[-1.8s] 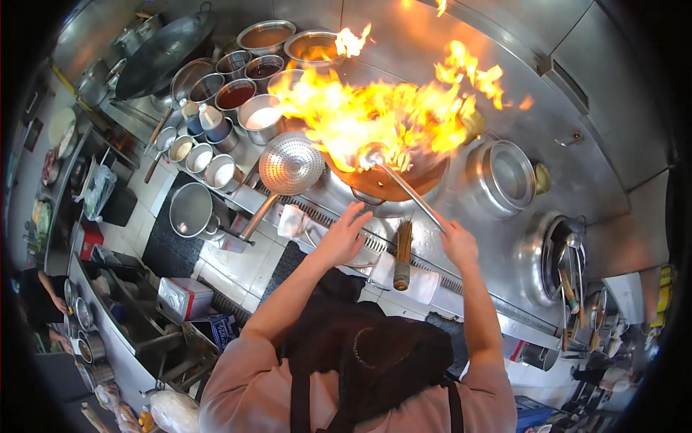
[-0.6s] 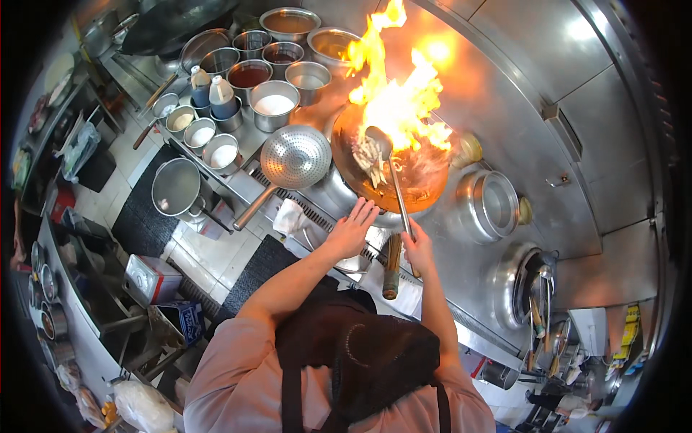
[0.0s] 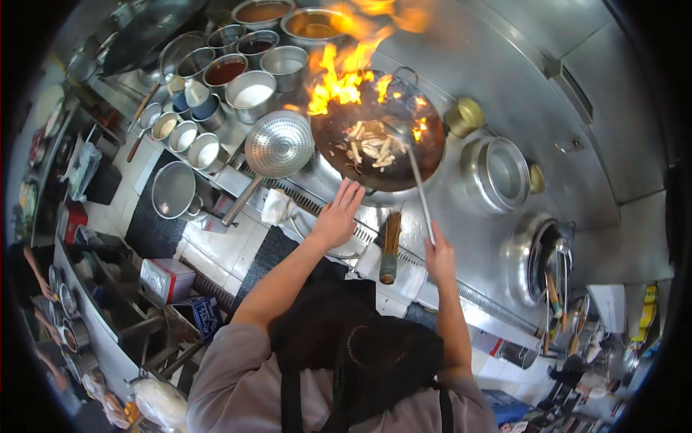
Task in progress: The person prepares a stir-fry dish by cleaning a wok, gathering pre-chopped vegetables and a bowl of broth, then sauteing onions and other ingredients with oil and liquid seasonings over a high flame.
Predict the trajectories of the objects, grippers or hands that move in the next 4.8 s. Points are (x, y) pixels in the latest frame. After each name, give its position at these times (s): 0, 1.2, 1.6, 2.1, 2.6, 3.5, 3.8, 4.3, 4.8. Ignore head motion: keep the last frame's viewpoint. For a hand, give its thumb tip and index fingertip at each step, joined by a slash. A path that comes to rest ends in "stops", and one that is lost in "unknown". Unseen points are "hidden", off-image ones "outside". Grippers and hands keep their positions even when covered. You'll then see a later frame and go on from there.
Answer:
long steel ladle with wooden grip: (416, 175) (192, 211) (179, 218) (160, 230) (216, 247) (434, 196) (401, 174) (192, 216) (188, 216)
left hand: (351, 221)/(361, 187) (180, 336)/(175, 327) (180, 331)/(177, 323) (183, 326)/(181, 319) (218, 316)/(216, 309) (259, 295)/(258, 286) (245, 298)/(244, 289) (199, 331)/(196, 323) (185, 354)/(183, 349)
right hand: (428, 241)/(435, 221) (203, 237)/(209, 224) (187, 236)/(192, 237) (182, 250)/(185, 250) (259, 280)/(259, 283) (434, 252)/(444, 233) (404, 261)/(418, 242) (225, 261)/(226, 241) (195, 236)/(200, 230)

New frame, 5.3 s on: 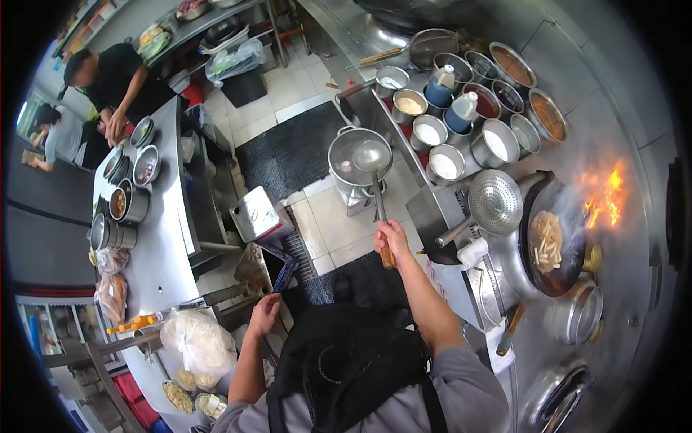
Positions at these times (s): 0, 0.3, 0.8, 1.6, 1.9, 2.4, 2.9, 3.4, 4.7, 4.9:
long steel ladle with wooden grip: (377, 195) (393, 210) (514, 291) (562, 310) (549, 289) (401, 208) (371, 190) (379, 195) (562, 296) (563, 299)
left hand: (278, 304)/(278, 296) (293, 301)/(293, 292) (340, 314)/(340, 307) (372, 310)/(369, 302) (353, 303)/(351, 295) (300, 305)/(299, 298) (278, 319)/(278, 313) (279, 308)/(278, 302) (375, 304)/(372, 295) (369, 310)/(367, 302)
right hand: (380, 221)/(382, 223) (407, 247)/(405, 247) (521, 329)/(517, 328) (539, 352)/(553, 341) (512, 350)/(528, 342) (403, 265)/(413, 250) (368, 213)/(369, 215) (386, 226)/(386, 228) (552, 320)/(551, 321) (547, 327)/(548, 320)

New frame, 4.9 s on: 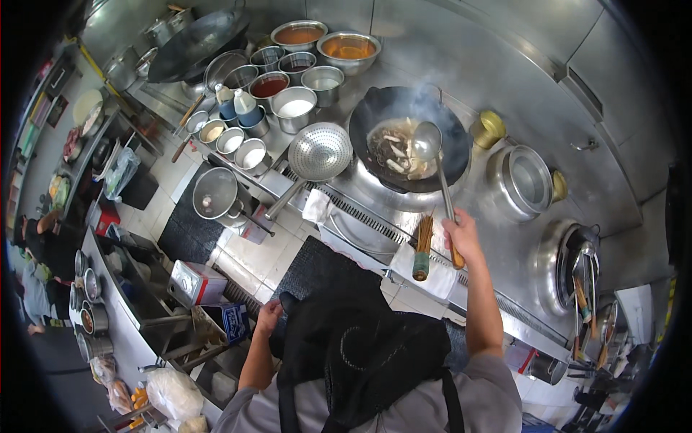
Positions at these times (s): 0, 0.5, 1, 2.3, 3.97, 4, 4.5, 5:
long steel ladle with wooden grip: (443, 182) (453, 196) (287, 215) (230, 198) (212, 213) (212, 213) (210, 222) (284, 220)
left hand: (281, 307)/(280, 302) (274, 305)/(274, 302) (248, 332)/(250, 329) (225, 344)/(227, 342) (221, 350)/(223, 347) (221, 349)/(223, 347) (226, 344)/(229, 342) (248, 325)/(251, 322)
right hand: (444, 221)/(446, 213) (459, 264)/(469, 245) (329, 289)/(332, 268) (242, 226)/(247, 215) (223, 233)/(225, 234) (223, 234)/(224, 234) (228, 244)/(233, 244) (321, 262)/(323, 262)

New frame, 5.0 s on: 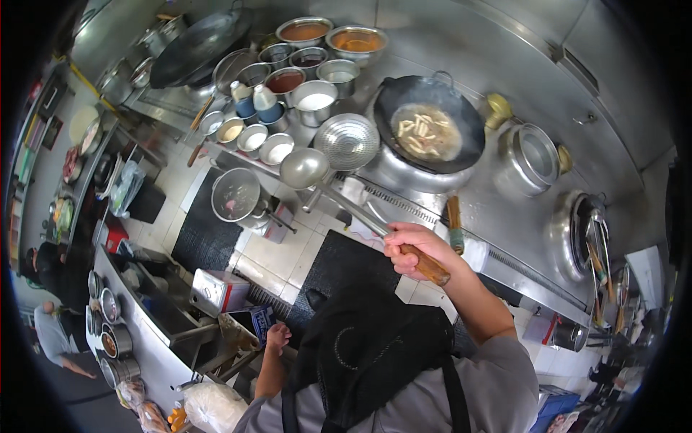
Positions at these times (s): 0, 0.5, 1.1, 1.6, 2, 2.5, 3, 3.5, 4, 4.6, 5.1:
long steel ladle with wooden grip: (346, 204) (460, 167) (491, 173) (449, 179) (444, 158) (290, 196) (258, 209) (250, 208) (243, 201) (425, 155) (471, 156)
left hand: (285, 326)/(287, 322) (313, 298)/(315, 296) (315, 312)/(319, 314) (316, 298)/(317, 297) (319, 322)/(321, 324) (298, 322)/(296, 320) (263, 370)/(263, 367) (247, 346)/(246, 343) (266, 343)/(265, 340) (302, 272)/(299, 264) (417, 202)/(426, 172)
right hand: (390, 240)/(390, 241) (466, 191)/(467, 192) (504, 232)/(508, 211) (476, 242)/(478, 221) (461, 226)/(465, 204) (339, 248)/(334, 225) (273, 232)/(274, 220) (264, 231)/(267, 225) (268, 220)/(268, 218) (446, 189)/(440, 182) (471, 191)/(477, 176)

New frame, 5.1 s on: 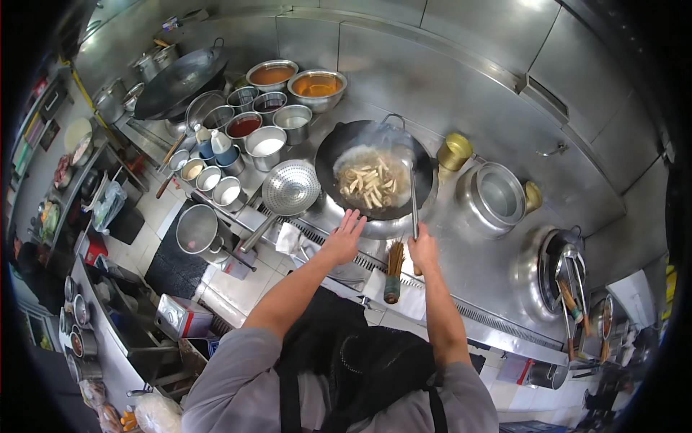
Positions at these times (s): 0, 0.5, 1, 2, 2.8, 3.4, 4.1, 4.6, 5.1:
long steel ladle with wooden grip: (414, 200) (403, 202) (427, 205) (228, 120) (228, 112) (228, 105) (363, 171) (418, 213) (285, 114)
left hand: (354, 247)/(364, 218) (357, 248)/(367, 219) (353, 240)/(358, 212) (242, 160)/(217, 147) stops
right hand: (412, 236)/(421, 221) (414, 252)/(418, 235) (432, 270)/(440, 249) (232, 133)/(241, 130) unknown

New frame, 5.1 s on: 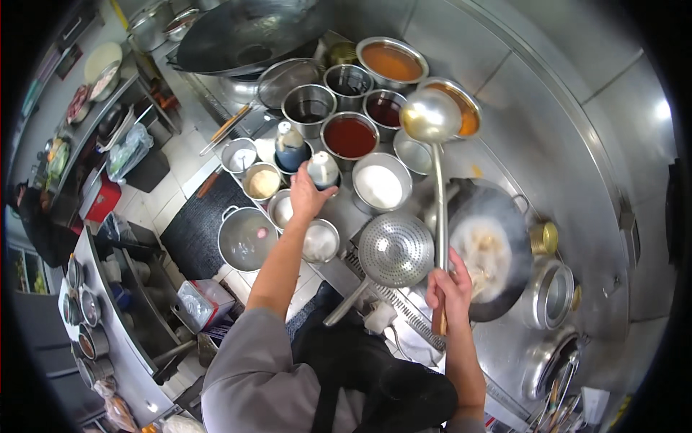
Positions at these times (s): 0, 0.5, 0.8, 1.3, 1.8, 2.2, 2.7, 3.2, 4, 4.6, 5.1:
long steel ladle with wooden grip: (440, 186) (335, 137) (332, 132) (337, 128) (342, 127) (342, 127) (440, 178) (502, 301) (490, 330) (502, 326) (504, 323)
dark sauce squeeze bottle with white top: (322, 170) (322, 170) (322, 170) (322, 170) (322, 170) (322, 170) (322, 169) (329, 165) (465, 275) (473, 274) (479, 273)
left hand: (335, 190)/(306, 161) (336, 193)/(308, 164) (337, 193)/(310, 164) (336, 194)/(310, 164) (337, 193)/(310, 164) (336, 193)/(309, 164) (336, 189)/(309, 159) (342, 177)/(297, 144) (463, 286)/(455, 260) (470, 285)/(463, 257) (477, 285)/(467, 258)
right hand: (439, 271)/(448, 246) (342, 170)/(351, 158) (340, 163)/(349, 151) (347, 160)/(355, 149) (351, 163)/(359, 150) (349, 163)/(358, 150) (455, 262)/(454, 237) (471, 344)/(489, 335) (461, 380)/(469, 366) (469, 377)/(480, 364) (468, 374)/(480, 361)

